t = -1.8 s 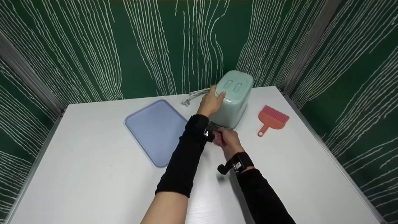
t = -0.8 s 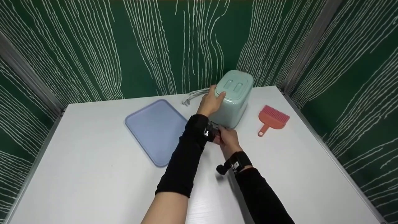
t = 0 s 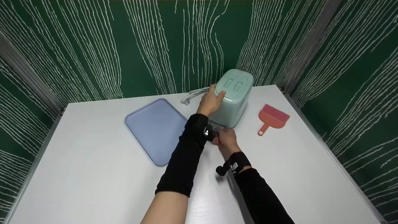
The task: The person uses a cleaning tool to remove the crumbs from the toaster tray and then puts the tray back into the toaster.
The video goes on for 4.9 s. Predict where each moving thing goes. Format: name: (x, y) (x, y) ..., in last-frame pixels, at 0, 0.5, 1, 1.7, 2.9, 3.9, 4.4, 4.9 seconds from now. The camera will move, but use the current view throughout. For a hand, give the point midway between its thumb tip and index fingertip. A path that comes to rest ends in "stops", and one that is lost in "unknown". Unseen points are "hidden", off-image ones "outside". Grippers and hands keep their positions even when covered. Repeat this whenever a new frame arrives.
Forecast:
metal crumb tray with dark handle: (216, 126) (217, 127) (218, 128) (217, 130) (217, 133) (214, 138) (213, 140) (209, 138)
left hand: (228, 87) (228, 86) (228, 86) (228, 86) (228, 86) (227, 87) (222, 92) (215, 105)
right hand: (226, 130) (225, 129) (222, 132) (219, 137) (219, 144) (218, 150) (219, 152) (215, 149)

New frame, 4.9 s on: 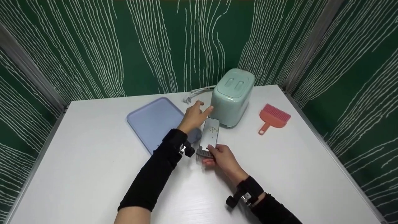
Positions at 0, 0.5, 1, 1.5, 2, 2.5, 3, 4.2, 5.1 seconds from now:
metal crumb tray with dark handle: (210, 136) (205, 130) (200, 123) (193, 121) (190, 121) (186, 124) (179, 124) (165, 125) (162, 126)
left hand: (216, 104) (205, 117) (204, 129) (202, 129) (198, 129) (193, 131) (186, 131) (172, 132) (169, 133)
right hand: (215, 148) (212, 143) (207, 137) (204, 135) (201, 134) (201, 134) (210, 132) (262, 125) (270, 127)

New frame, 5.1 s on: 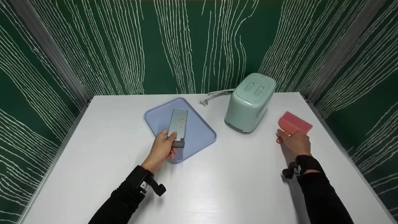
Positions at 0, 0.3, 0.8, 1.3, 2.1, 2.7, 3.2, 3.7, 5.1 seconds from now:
small orange brush with pink bristles: (294, 125) (294, 125) (289, 125) (292, 124) (296, 122) (299, 123) (298, 119) (296, 112) (238, 103)

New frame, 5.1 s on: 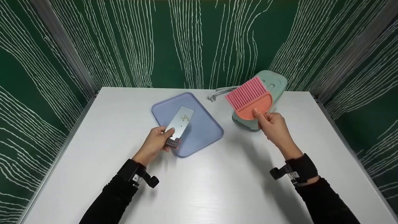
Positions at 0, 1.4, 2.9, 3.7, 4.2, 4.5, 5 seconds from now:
metal crumb tray with dark handle: (180, 125) (173, 132) (172, 119) (176, 118) stops
small orange brush with pink bristles: (251, 100) (188, 117) (194, 114) (201, 115) (206, 115) (208, 114) (210, 117)
left hand: (184, 129) (184, 124) (179, 122) stops
right hand: (266, 118) (208, 130) (211, 128) (216, 128) (222, 127) (225, 127) (228, 131)

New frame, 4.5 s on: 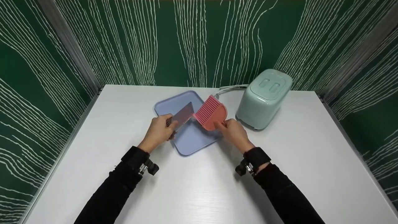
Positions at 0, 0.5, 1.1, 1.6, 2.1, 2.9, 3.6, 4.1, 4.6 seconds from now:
metal crumb tray with dark handle: (182, 116) (179, 115) (185, 114) (186, 113) (188, 114) stops
small orange brush with pink bristles: (211, 113) (213, 116) (191, 142) (188, 141) (195, 135) (203, 130) stops
right hand: (228, 126) (231, 130) (216, 150) (213, 149) (218, 144) (223, 140) stops

